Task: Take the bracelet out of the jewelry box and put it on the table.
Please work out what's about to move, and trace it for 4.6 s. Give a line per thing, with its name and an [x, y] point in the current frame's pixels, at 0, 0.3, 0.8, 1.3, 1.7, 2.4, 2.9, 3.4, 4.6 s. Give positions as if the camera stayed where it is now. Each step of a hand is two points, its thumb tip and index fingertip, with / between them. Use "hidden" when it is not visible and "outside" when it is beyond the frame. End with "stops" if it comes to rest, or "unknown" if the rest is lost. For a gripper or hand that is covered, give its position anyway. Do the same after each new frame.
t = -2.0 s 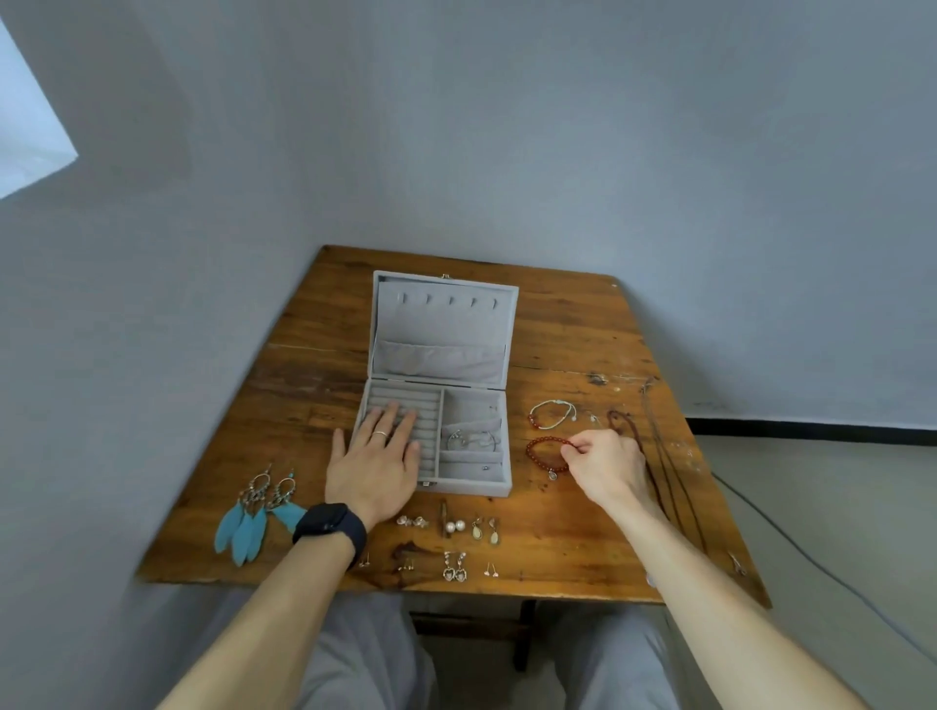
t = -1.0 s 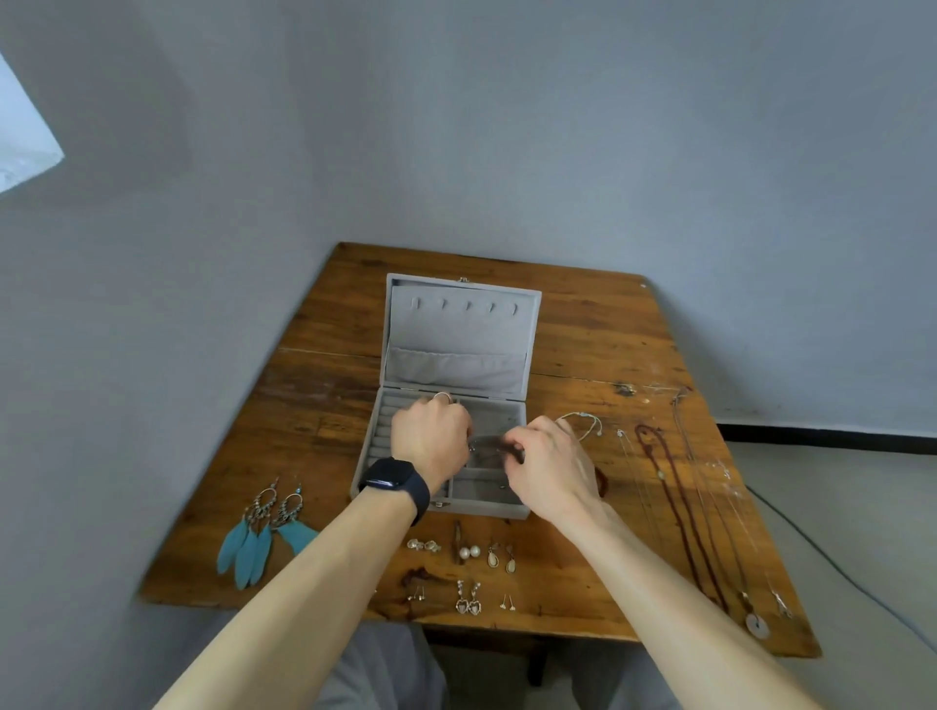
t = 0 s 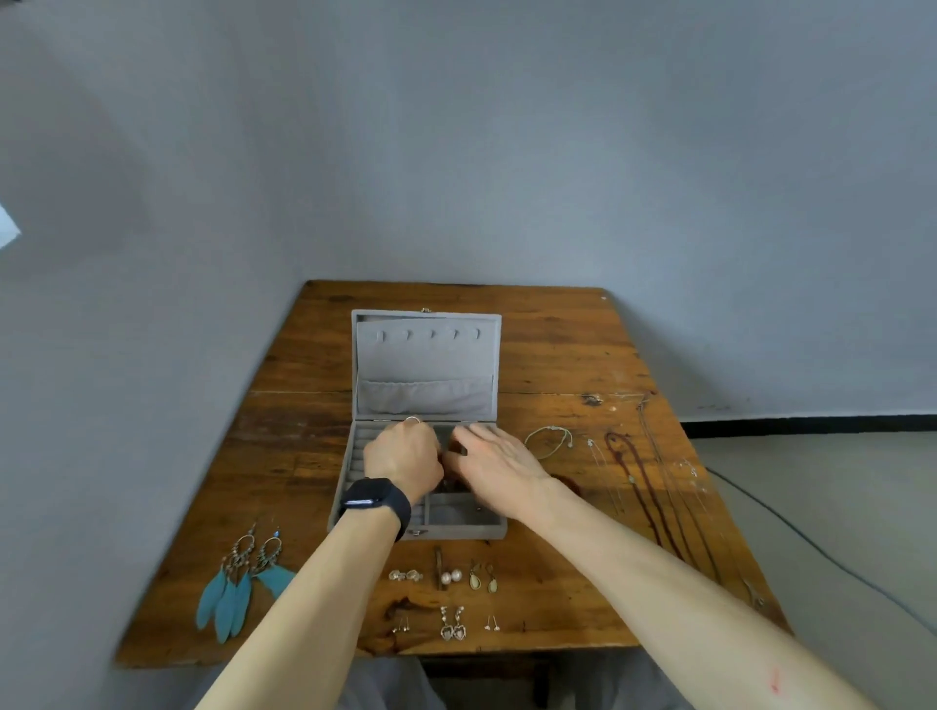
silver bangle bracelet: [493, 446] [505, 437] [550, 483] [564, 536] [551, 572] [546, 569] [568, 544] stops
thin chain bracelet: hidden [506, 439] [553, 482] [565, 555] [557, 568] [623, 613] hidden hidden [575, 654]
left hand: [427, 451]/[427, 452] [432, 455]/[439, 451] [448, 469]/[450, 428] [566, 518]/[568, 515] [552, 541]/[551, 550] [558, 529]/[556, 536] [551, 515]/[549, 513] [550, 514]/[540, 517] [565, 632]/[561, 641]
right hand: [471, 472]/[451, 454] [516, 433]/[511, 432] [560, 465]/[552, 464] [582, 508]/[570, 511] [585, 533]/[574, 532] [608, 545]/[600, 542] [594, 529]/[596, 538] [591, 528]/[600, 541] [592, 658]/[580, 659]

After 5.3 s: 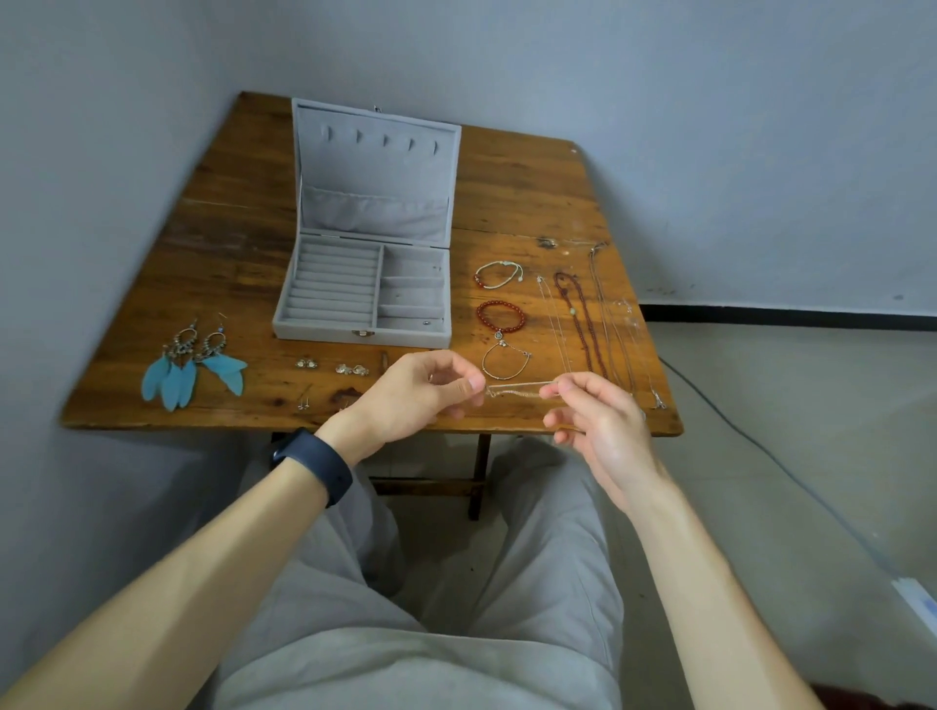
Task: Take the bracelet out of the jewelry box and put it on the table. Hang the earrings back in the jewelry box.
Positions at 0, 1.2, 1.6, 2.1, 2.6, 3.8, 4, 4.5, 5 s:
thin chain bracelet: [514, 389] [523, 412] [509, 410] [517, 400] [497, 412] stops
left hand: [483, 375]/[481, 387] [500, 413]/[501, 419] [485, 376]/[486, 375] [495, 384]/[488, 376] [490, 444]/[493, 410] [114, 399]/[126, 362] [139, 369]/[143, 342] [190, 308]/[193, 305] [164, 302]/[170, 307]
right hand: [559, 385]/[546, 391] [552, 411]/[547, 411] [541, 404]/[542, 405] [544, 408]/[543, 388] [530, 448]/[527, 417] [240, 375]/[236, 344] [202, 337]/[198, 307] [210, 304]/[217, 303] [202, 306]/[205, 299]

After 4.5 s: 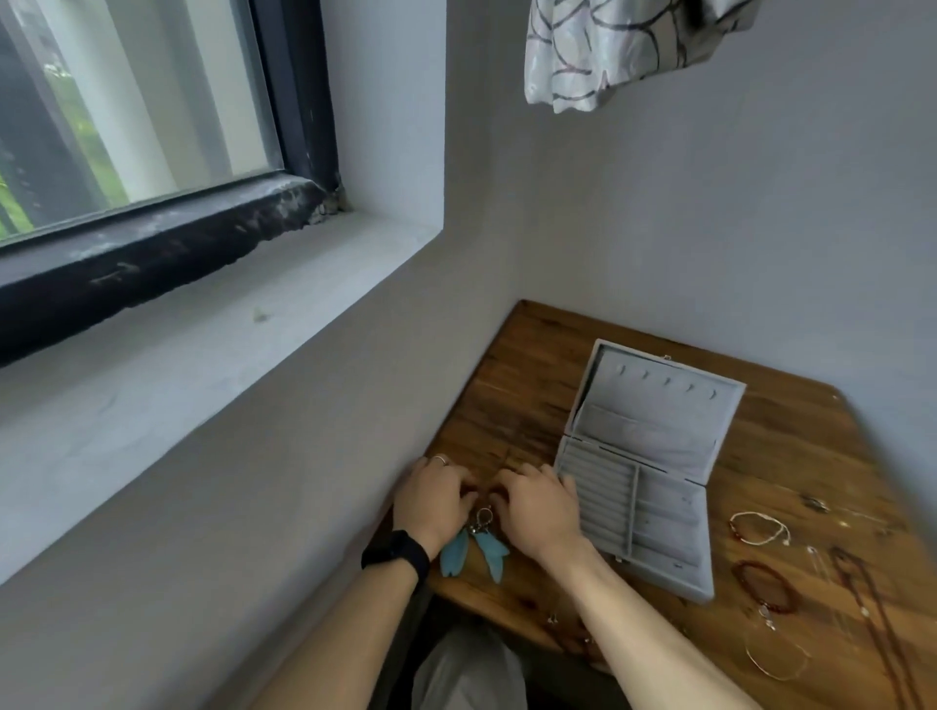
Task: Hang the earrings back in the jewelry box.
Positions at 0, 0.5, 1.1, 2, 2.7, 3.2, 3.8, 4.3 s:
turquoise feather earring: [489, 542] [487, 545] [519, 500] [796, 566] [770, 553] [700, 462] [642, 386] [619, 365]
turquoise feather earring: [457, 547] [453, 544] [489, 502] [731, 542] [720, 542] [663, 515] hidden hidden
left hand: [478, 484]/[475, 479] [465, 476]/[466, 480] [500, 449]/[502, 454] [788, 489]/[775, 491] [755, 477]/[747, 486] [710, 469]/[707, 477] [621, 360]/[588, 340] [608, 360]/[595, 334]
right hand: [495, 487]/[494, 483] [489, 487]/[486, 476] [542, 458]/[538, 461] [806, 490]/[805, 470] [763, 504]/[742, 491] [725, 472]/[713, 475] [649, 380]/[642, 382] [632, 359]/[623, 361]

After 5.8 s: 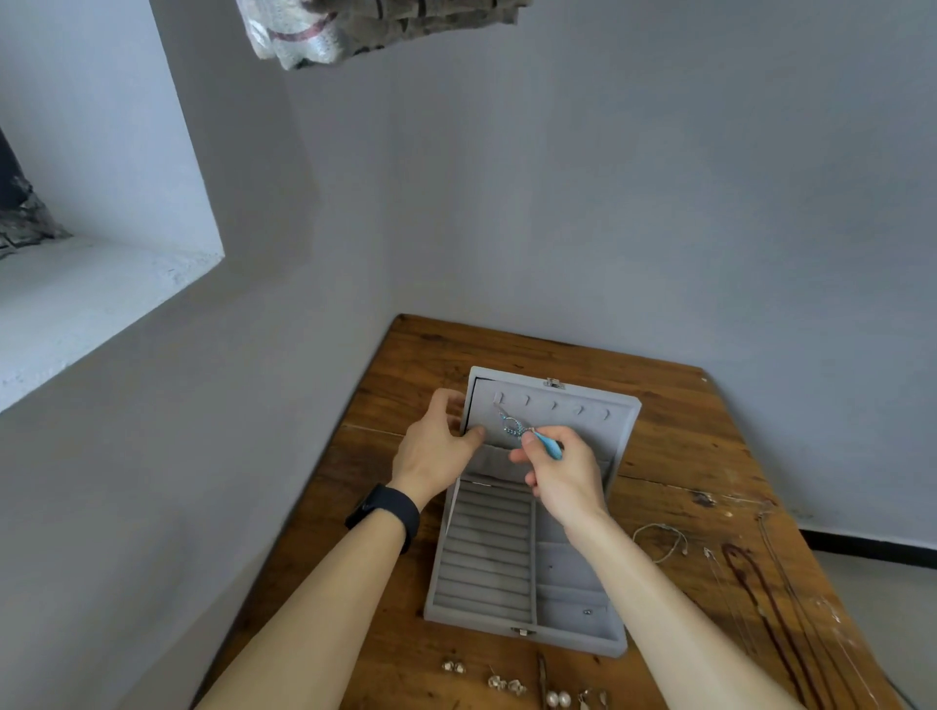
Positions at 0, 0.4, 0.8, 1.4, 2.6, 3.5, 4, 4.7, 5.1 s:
turquoise feather earring: [530, 435] [536, 432] [515, 445] [493, 438] [489, 428] stops
turquoise feather earring: hidden hidden hidden hidden [457, 492] [683, 677] [728, 691] outside [722, 692]
left hand: [483, 425]/[467, 397] [478, 440]/[466, 396] [476, 439]/[465, 394] [479, 441]/[469, 395] [482, 427]/[495, 410] [668, 588]/[660, 526] [643, 621]/[684, 580] [700, 641]/[702, 631] [690, 629]/[673, 608]
right hand: [528, 431]/[527, 431] [541, 431]/[547, 436] [522, 455]/[528, 448] [502, 467]/[499, 451] [523, 494]/[526, 470] [691, 637]/[675, 653] [726, 654]/[703, 683] [733, 677]/outside [747, 630]/[714, 649]

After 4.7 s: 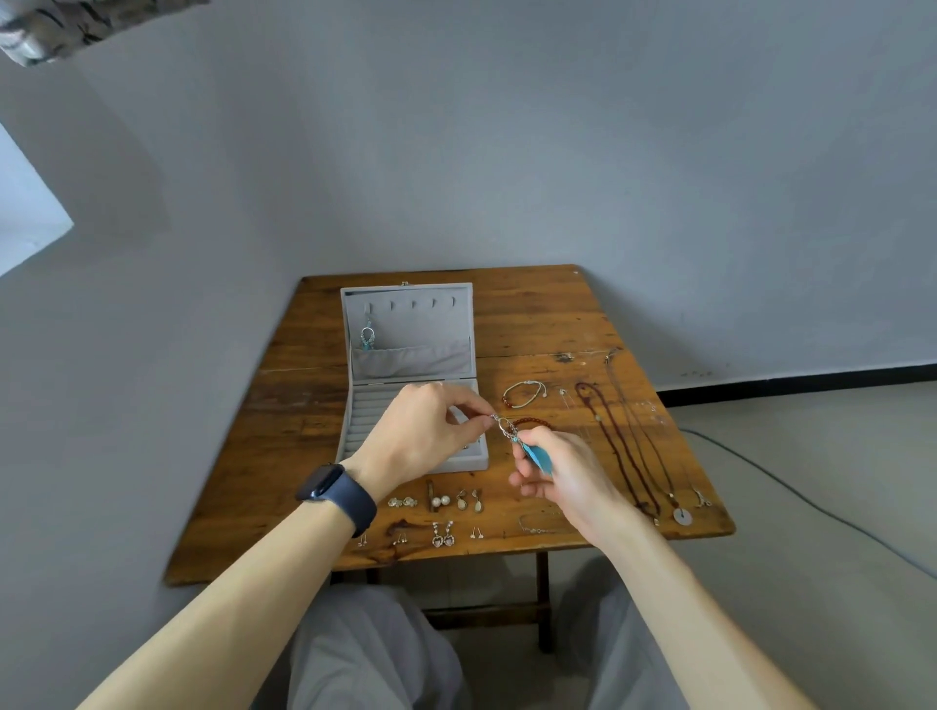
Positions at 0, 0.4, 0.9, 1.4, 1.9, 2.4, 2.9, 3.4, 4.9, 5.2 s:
turquoise feather earring: [527, 447] [514, 443] [491, 465] [490, 462] [467, 440] [450, 420] [404, 367] [377, 349] [388, 331] [392, 333]
left hand: [489, 411]/[495, 408] [477, 403]/[474, 399] [471, 414]/[474, 413] [476, 402]/[476, 407] [460, 390]/[459, 396] [436, 366]/[434, 375] [351, 312]/[332, 293] [351, 310]/[344, 286] [375, 340]/[340, 301] [382, 342]/[336, 303]
right hand: [520, 431]/[510, 458] [532, 404]/[519, 425] [490, 429]/[477, 440] [499, 424]/[476, 434] [467, 402]/[458, 399] [439, 380]/[432, 380] [395, 328]/[392, 332] [373, 311]/[368, 315] [400, 332]/[405, 330] [403, 344]/[401, 332]

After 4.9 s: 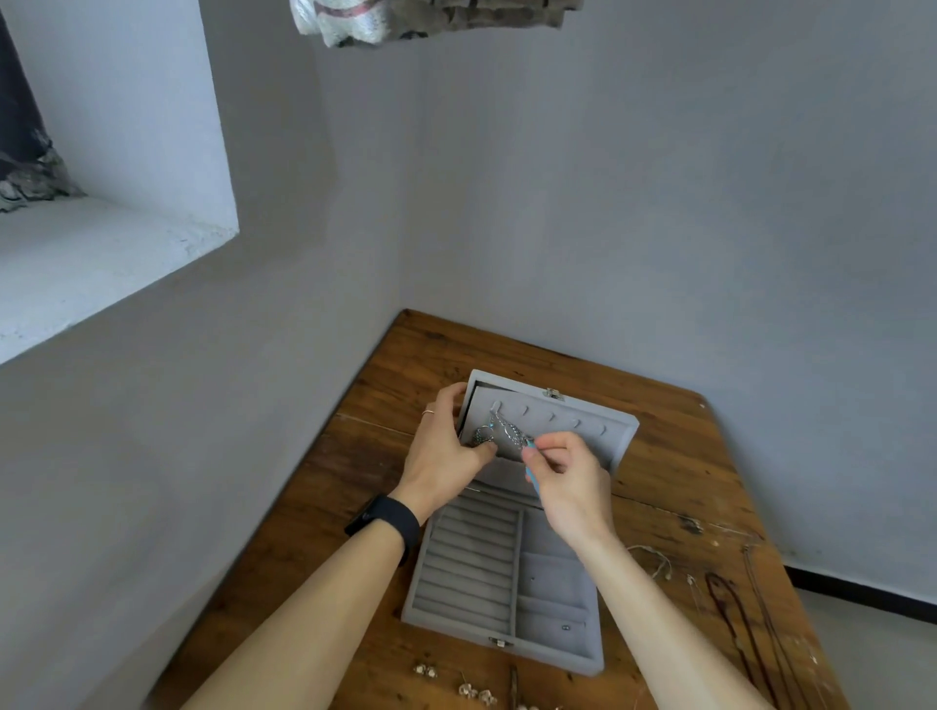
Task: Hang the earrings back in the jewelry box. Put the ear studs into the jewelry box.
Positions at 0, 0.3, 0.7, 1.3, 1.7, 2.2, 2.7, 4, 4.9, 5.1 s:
turquoise feather earring: [517, 442] [520, 445] [522, 444] [507, 440] [498, 442] [495, 442] [493, 443] [501, 443] stops
left hand: [496, 446]/[469, 382] [501, 447]/[462, 381] [497, 454]/[464, 382] [492, 460]/[466, 381] [473, 442]/[466, 381] [477, 440]/[468, 383] [476, 439]/[466, 381] [472, 488]/[462, 443] [579, 702]/[583, 671] [570, 689]/[566, 673]
right hand: [529, 447]/[536, 446] [527, 462]/[528, 444] [532, 457]/[533, 448] [508, 468]/[503, 463] [506, 459]/[506, 443] [497, 482]/[504, 440] [494, 484]/[505, 437] [568, 566]/[563, 518] outside/[595, 696] outside/[579, 686]

